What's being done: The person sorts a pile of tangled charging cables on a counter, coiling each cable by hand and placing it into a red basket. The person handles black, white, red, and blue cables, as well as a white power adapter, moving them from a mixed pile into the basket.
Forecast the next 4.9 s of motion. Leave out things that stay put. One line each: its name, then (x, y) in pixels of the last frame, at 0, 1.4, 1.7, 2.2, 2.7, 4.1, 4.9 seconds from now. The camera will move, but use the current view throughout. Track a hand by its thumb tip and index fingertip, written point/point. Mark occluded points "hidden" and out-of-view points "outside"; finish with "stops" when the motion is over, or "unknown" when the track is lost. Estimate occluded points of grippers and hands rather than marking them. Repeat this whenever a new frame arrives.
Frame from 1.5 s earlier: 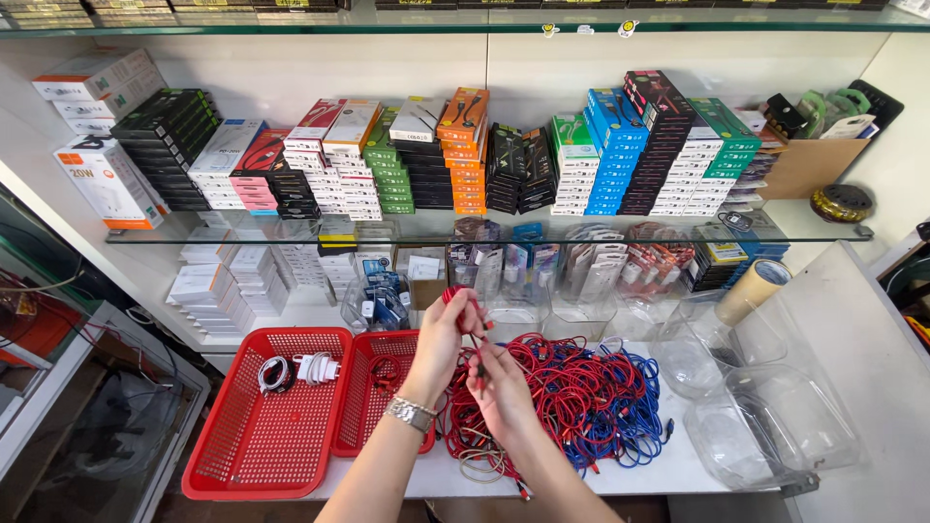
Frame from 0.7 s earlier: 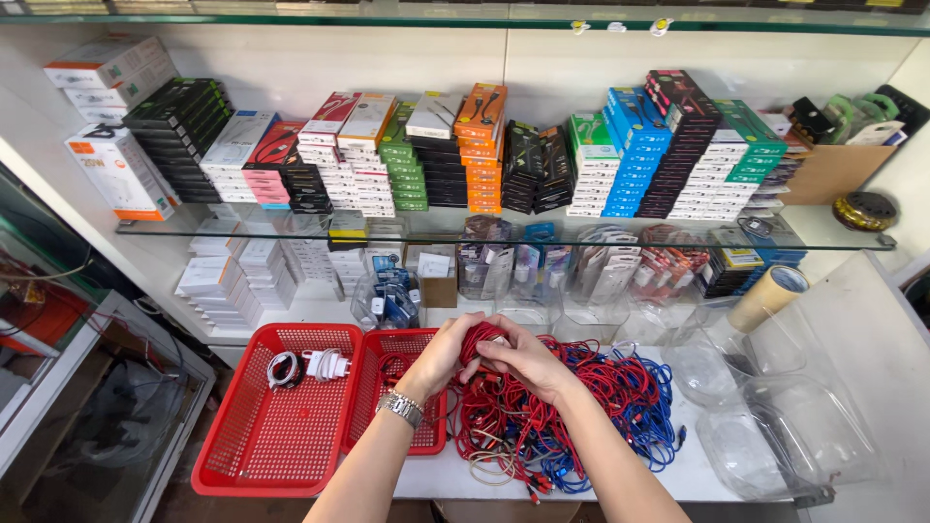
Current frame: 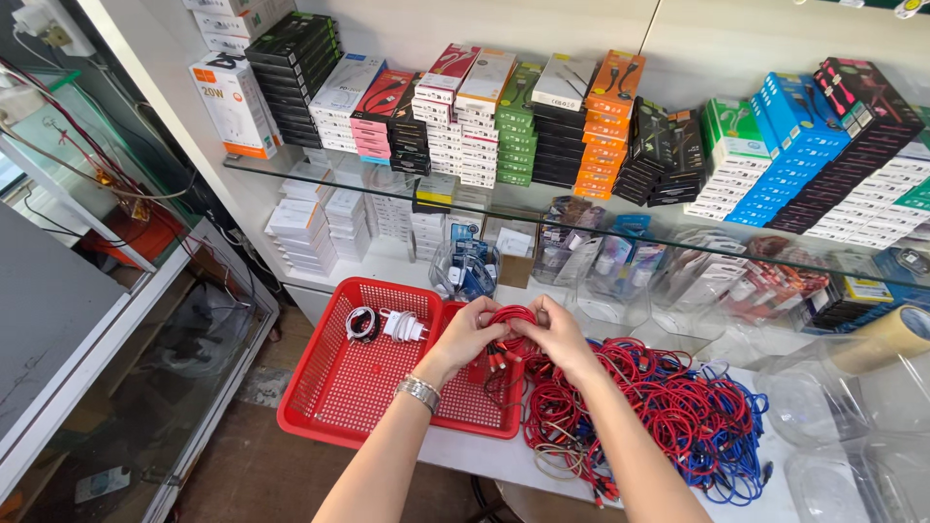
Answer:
red charging cable: (510, 320) (464, 343) stops
red charging cable: hidden hidden (618, 389) (703, 365) (671, 334) (580, 271) (647, 344)
left hand: (507, 326)/(507, 314) (563, 338)/(564, 329) (611, 367)/(614, 362) (688, 349)/(701, 349) (670, 323)/(673, 325) (581, 246)/(590, 254) (510, 268)/(523, 263)
right hand: (513, 321)/(522, 318) (619, 357)/(624, 352) (623, 406)/(642, 415) (755, 328)/(742, 334) (684, 342)/(673, 342) (713, 394)/(707, 376) (787, 339)/(801, 339)

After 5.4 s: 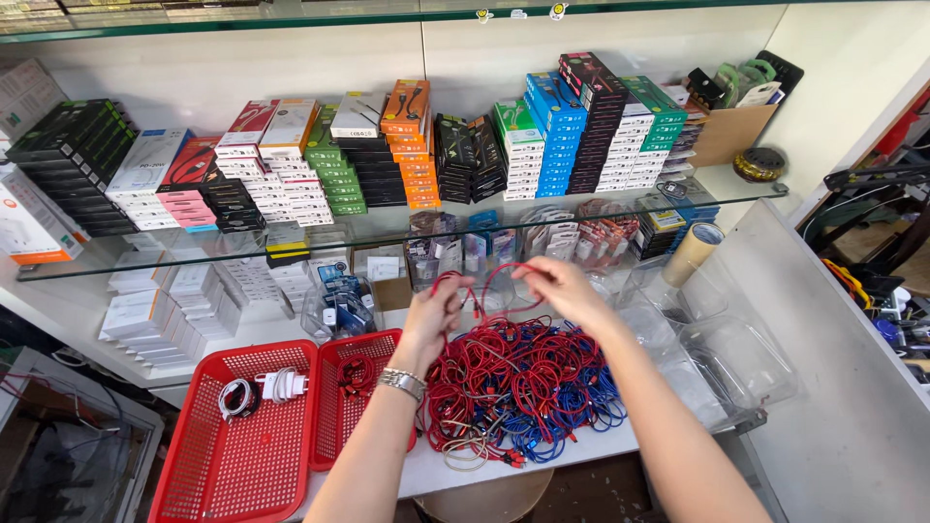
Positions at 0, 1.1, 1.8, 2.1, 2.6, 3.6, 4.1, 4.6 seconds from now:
red charging cable: (482, 288) (453, 311) (458, 289) (442, 285) (434, 296) (449, 276) (410, 300) (435, 296)
left hand: (455, 279)/(471, 284) (383, 322)/(376, 324) (483, 327)/(485, 324) (446, 302)/(451, 331) (347, 318)/(353, 336) (414, 270)/(421, 289) (416, 294)/(417, 303) (433, 277)/(442, 279)
right hand: (528, 279)/(519, 278) (517, 285)/(507, 297) (465, 306)/(455, 309) (518, 307)/(521, 296) (546, 236)/(537, 240) (521, 291)/(502, 290) (466, 365)/(454, 376) (446, 376)/(431, 390)

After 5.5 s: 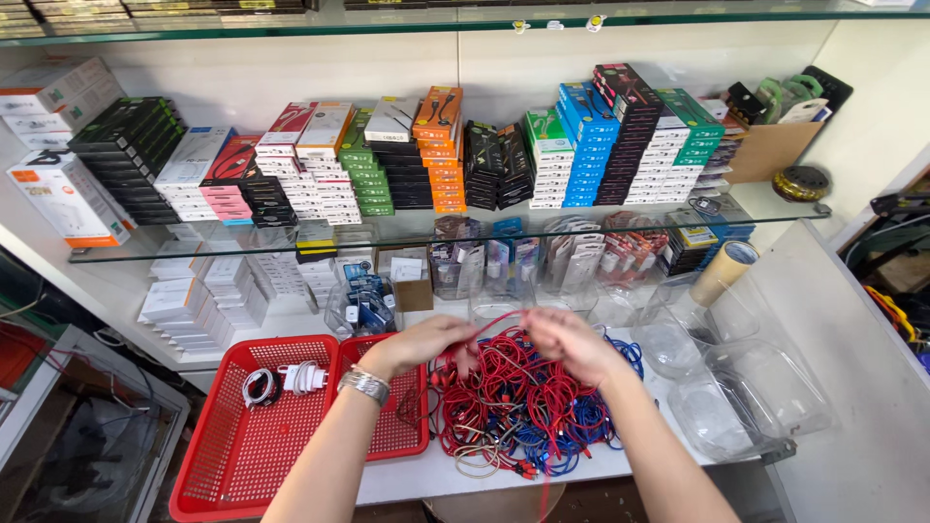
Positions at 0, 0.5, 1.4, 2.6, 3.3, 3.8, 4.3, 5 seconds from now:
red charging cable: (482, 331) (461, 296) (464, 356) (477, 325) (426, 347) (372, 355) (376, 360) (380, 365)
left hand: (474, 328)/(472, 350) (475, 298)/(471, 302) (466, 364)/(469, 376) (469, 335)/(471, 319) (427, 341)/(434, 344) (358, 358)/(346, 343) (372, 377)/(373, 367) (520, 368)/(520, 360)
right hand: (531, 319)/(523, 329) (489, 362)/(473, 373) (520, 342)/(512, 342) (487, 333)/(493, 317) (431, 344)/(429, 324) (390, 351)/(389, 340) (390, 361)/(396, 343) (557, 388)/(558, 371)

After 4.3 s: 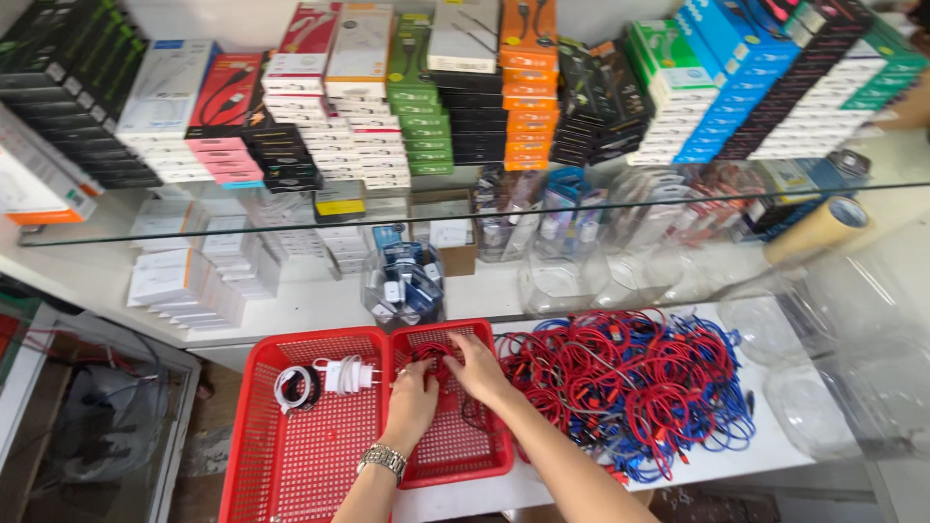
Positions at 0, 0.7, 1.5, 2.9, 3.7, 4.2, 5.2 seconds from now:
red charging cable: hidden (636, 376) (716, 308) (655, 356) (574, 299) (653, 323) (614, 344)
left hand: (431, 378)/(428, 363) (620, 377)/(614, 363) (646, 323)/(646, 331) (674, 371)/(661, 356) (521, 272)/(511, 268) (665, 315)/(657, 306) (589, 330)/(603, 320)
right hand: (448, 356)/(451, 333) (655, 393)/(656, 374) (786, 279)/(782, 283) (700, 344)/(682, 332) (736, 341)/(720, 358) (658, 378)/(633, 360) (684, 370)/(660, 372)

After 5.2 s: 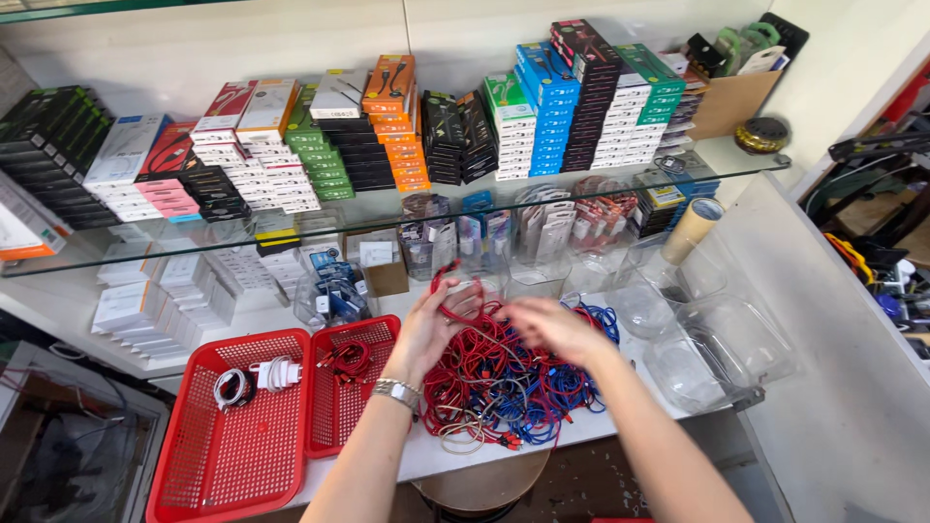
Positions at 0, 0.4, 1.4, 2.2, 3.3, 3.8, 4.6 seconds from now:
red charging cable: (462, 299) (526, 281) (498, 313) (469, 278) (483, 316) (417, 278) (445, 241)
left hand: (440, 288)/(455, 283) (480, 382)/(483, 370) (486, 303)/(502, 314) (481, 273)/(477, 283) (472, 292)/(478, 318) (430, 299)/(427, 292) (468, 248)/(464, 252)
right hand: (514, 313)/(503, 321) (553, 272)/(538, 283) (540, 338)/(543, 301) (475, 384)/(464, 404) (543, 313)/(542, 328) (559, 359)/(547, 368) (471, 411)/(466, 418)

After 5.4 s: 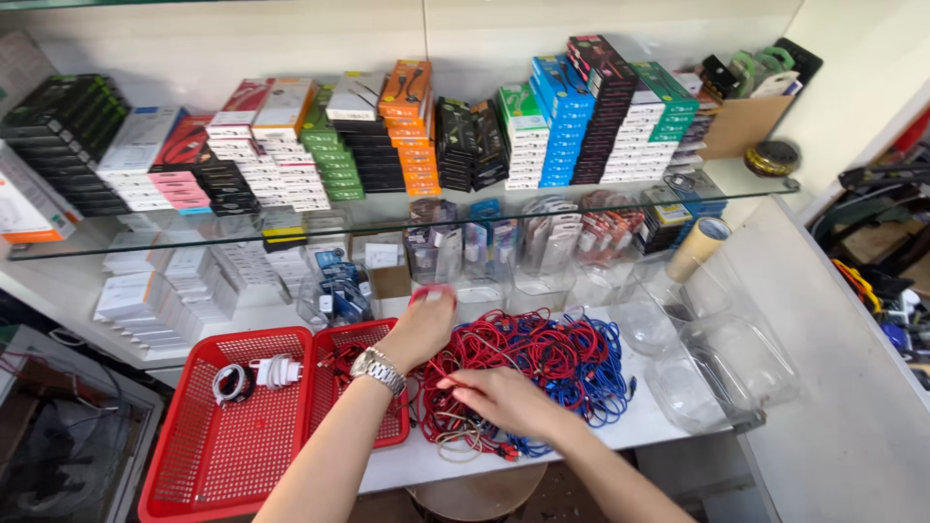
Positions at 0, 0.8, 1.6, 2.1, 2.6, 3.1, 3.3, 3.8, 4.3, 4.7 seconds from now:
red charging cable: (429, 296) (427, 297) (478, 330) (432, 338) (379, 355) (367, 352) (376, 339) (383, 350) stops
grey charging cable: hidden hidden hidden hidden hidden hidden hidden (481, 375) (510, 301) (540, 300)
left hand: (462, 308)/(455, 295) (445, 298)/(452, 300) (467, 332)/(475, 333) (430, 341)/(431, 334) (367, 367)/(364, 365) (365, 362)/(361, 351) (385, 337)/(383, 330) (449, 331)/(450, 327) (496, 331)/(505, 321) (517, 341)/(512, 338)
right hand: (460, 391)/(451, 384) (472, 335)/(456, 332) (479, 337)/(473, 328) (434, 340)/(435, 334) (385, 338)/(384, 336) (382, 338)/(377, 328) (415, 314)/(418, 302) (488, 376)/(494, 374) (518, 243)/(517, 253) (566, 227)/(562, 233)

